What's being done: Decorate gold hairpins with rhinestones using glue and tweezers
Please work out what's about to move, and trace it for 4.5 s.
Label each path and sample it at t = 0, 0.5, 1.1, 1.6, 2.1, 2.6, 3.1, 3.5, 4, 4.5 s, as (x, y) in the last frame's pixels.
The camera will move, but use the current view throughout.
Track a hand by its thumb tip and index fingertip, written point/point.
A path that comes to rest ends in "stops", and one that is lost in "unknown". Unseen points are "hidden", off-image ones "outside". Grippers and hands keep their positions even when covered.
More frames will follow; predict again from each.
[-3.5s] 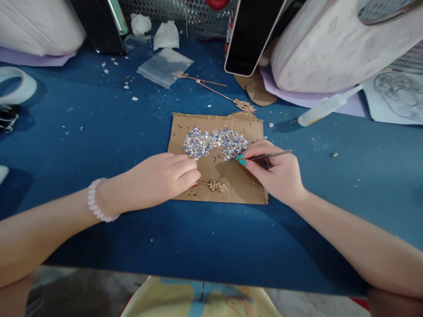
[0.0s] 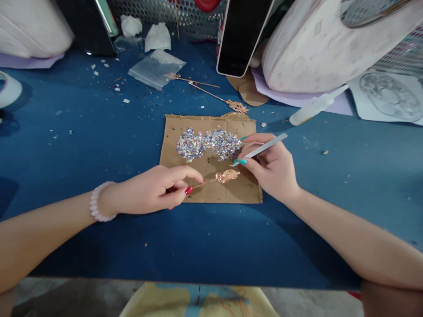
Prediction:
metal tweezers: (260, 150) (261, 153) (261, 153) (256, 155) (253, 155) (248, 159) (249, 157) (252, 156) (252, 154) (249, 156)
right hand: (240, 158)/(242, 144) (243, 156)/(239, 159) (257, 150)/(238, 161) (247, 152)/(238, 161) (237, 160)/(235, 157) (234, 160)/(227, 163) (236, 158)/(229, 159) stops

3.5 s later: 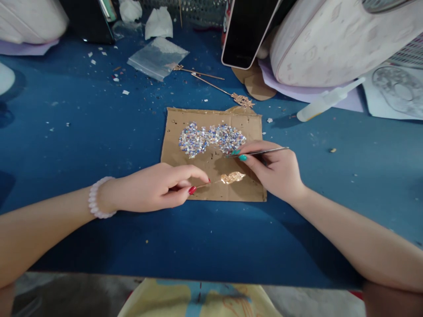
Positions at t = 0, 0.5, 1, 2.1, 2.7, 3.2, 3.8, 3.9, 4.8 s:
metal tweezers: (258, 152) (257, 150) (254, 153) (260, 148) (261, 146) (268, 141) (266, 141) stops
right hand: (241, 154)/(236, 155) (242, 152)/(237, 154) (241, 155)/(235, 154) (246, 150)/(241, 152) (245, 146)/(242, 148) (251, 139)/(248, 140) (247, 142)/(247, 142) (247, 143)/(247, 144) (248, 146)/(244, 144)

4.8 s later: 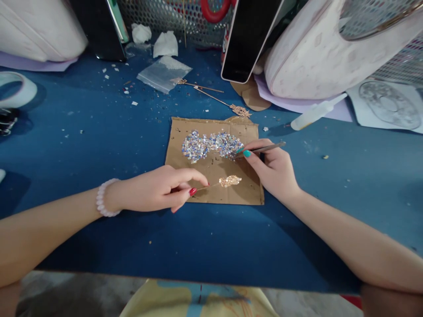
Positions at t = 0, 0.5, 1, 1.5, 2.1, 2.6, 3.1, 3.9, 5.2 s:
metal tweezers: (260, 151) (260, 151) (258, 151) (259, 155) (253, 163) stops
left hand: (189, 191)/(209, 187) (188, 192)/(208, 189) (188, 188)/(193, 192) (190, 188)/(193, 193) (190, 190)/(195, 194) stops
right hand: (245, 152)/(243, 151) (245, 152)/(242, 152) (244, 154)/(241, 153) (243, 156)/(239, 156) (238, 165)/(232, 168) (242, 160)/(235, 163) stops

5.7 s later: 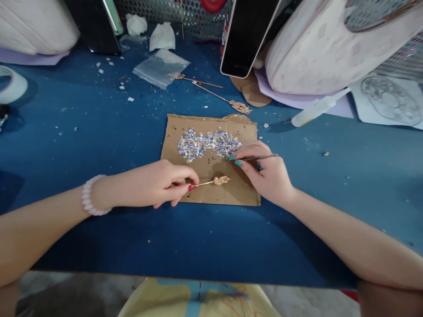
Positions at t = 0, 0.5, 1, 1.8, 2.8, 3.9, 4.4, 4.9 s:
metal tweezers: (252, 158) (253, 158) (251, 158) (254, 172) (254, 168) stops
left hand: (190, 187)/(195, 190) (185, 185)/(186, 190) (185, 184)/(172, 187) (188, 184)/(174, 187) (187, 184)/(173, 188) stops
right hand: (240, 158)/(233, 161) (240, 158)/(233, 160) (238, 158)/(232, 159) (240, 172)/(234, 174) stops

